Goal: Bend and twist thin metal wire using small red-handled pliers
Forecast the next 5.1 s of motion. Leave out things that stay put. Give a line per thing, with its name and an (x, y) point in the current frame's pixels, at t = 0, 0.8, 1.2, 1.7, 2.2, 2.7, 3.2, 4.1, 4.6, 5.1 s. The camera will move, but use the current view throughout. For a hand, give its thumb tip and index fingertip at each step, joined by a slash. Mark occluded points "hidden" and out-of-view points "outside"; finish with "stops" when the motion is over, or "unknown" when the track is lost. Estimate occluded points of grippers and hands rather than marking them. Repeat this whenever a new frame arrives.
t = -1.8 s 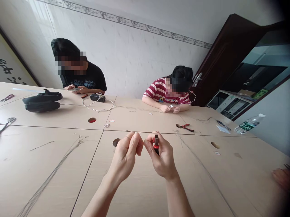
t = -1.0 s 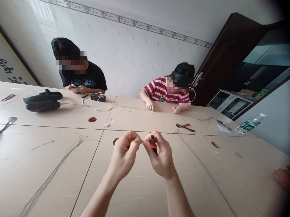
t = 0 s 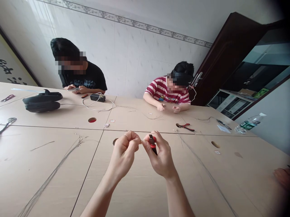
small red-handled pliers: (153, 145) (151, 144) (149, 143) (144, 139) (140, 139) (141, 139) (141, 139) (143, 140) stops
thin metal wire: (141, 141) (139, 142) (138, 142) (123, 158) (124, 155) (131, 137) (133, 135) (138, 138) stops
left hand: (136, 139)/(135, 147) (137, 141)/(135, 147) (135, 141)/(133, 147) (128, 135)/(125, 139) (129, 133)/(126, 138) (134, 136)/(131, 139) (134, 137)/(132, 140) (138, 139)/(127, 150) stops
right hand: (145, 141)/(148, 147) (143, 142)/(145, 147) (142, 142)/(143, 147) (143, 141)/(140, 141) (142, 141)/(137, 139) (142, 139)/(138, 139) (142, 139)/(139, 141) (138, 140)/(144, 148) (137, 141)/(137, 144) (138, 140)/(138, 143)

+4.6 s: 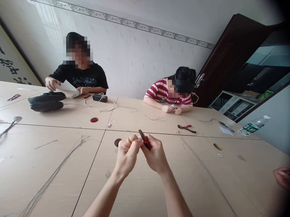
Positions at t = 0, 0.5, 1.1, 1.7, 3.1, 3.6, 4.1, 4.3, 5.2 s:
small red-handled pliers: (145, 140) (146, 139) (145, 139) (146, 139) (163, 136) (164, 137) (151, 143) (150, 145) (149, 155)
thin metal wire: (141, 139) (141, 138) (140, 137) (139, 137) (152, 135) (153, 136) (138, 147) (136, 152) (128, 181)
left hand: (140, 141)/(131, 151) (140, 139)/(131, 150) (138, 135)/(136, 142) (137, 134)/(134, 140) (121, 166)/(131, 189) unknown
right hand: (139, 141)/(139, 145) (140, 141)/(139, 144) (142, 141)/(145, 146) (139, 140)/(140, 141) (155, 133)/(156, 139) (155, 134)/(156, 139) (143, 143)/(146, 150) (141, 146)/(144, 153) (143, 150)/(139, 152)

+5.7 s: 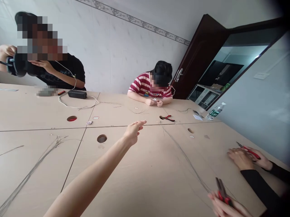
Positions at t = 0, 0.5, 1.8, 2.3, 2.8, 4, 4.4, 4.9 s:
small red-handled pliers: (223, 195) (222, 183) hidden hidden (231, 155) (178, 129) (176, 132) (238, 195)
thin metal wire: (170, 166) (169, 177) (182, 189) (189, 183) (185, 176) (181, 163) (186, 170) (186, 169)
left hand: (148, 121)/(145, 123) (164, 147)/(162, 152) (151, 150)/(153, 155) (147, 157)/(147, 161) (147, 159)/(148, 163) (161, 131)/(162, 131) (168, 131)/(167, 136) (167, 119)/(165, 123)
right hand: (205, 185)/(208, 191) (211, 180)/(209, 181) unknown

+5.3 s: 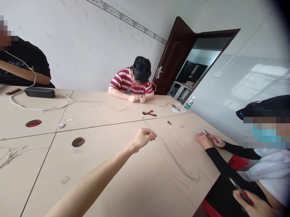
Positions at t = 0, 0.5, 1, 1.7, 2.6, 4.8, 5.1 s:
small red-handled pliers: (180, 153) (158, 137) (151, 139) (153, 133) (142, 117) hidden (145, 145)
thin metal wire: (167, 166) (158, 164) (154, 162) (164, 163) (157, 153) hidden hidden
left hand: (157, 134)/(156, 138) (150, 137)/(150, 142) (148, 139)/(147, 144) (134, 140)/(134, 145) (126, 154)/(130, 153) unknown

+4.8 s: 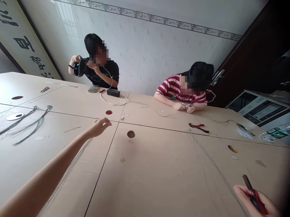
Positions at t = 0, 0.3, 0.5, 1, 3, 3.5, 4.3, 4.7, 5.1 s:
small red-handled pliers: hidden (200, 161) (159, 145) (132, 144) hidden hidden (174, 143) (163, 131) (159, 130)
thin metal wire: hidden (67, 167) (68, 168) (59, 178) hidden hidden (163, 173) (153, 159) (150, 159)

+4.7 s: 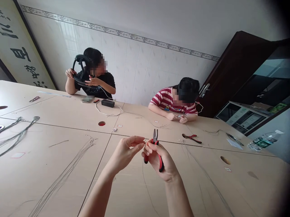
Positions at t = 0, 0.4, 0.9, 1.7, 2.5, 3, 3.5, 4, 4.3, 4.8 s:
thin metal wire: (144, 178) (142, 177) (143, 180) (145, 185) (146, 186) (147, 184) (146, 183) (147, 184) stops
left hand: (145, 143)/(148, 143) (143, 141)/(144, 141) (138, 141)/(137, 147) (142, 145)/(141, 153) unknown
right hand: (150, 143)/(150, 148) (146, 140)/(148, 145) (145, 143)/(146, 148) (145, 145)/(143, 149) (149, 144)/(151, 150) (150, 143)/(152, 150) (149, 145)/(151, 152) (147, 145)/(147, 151) stops

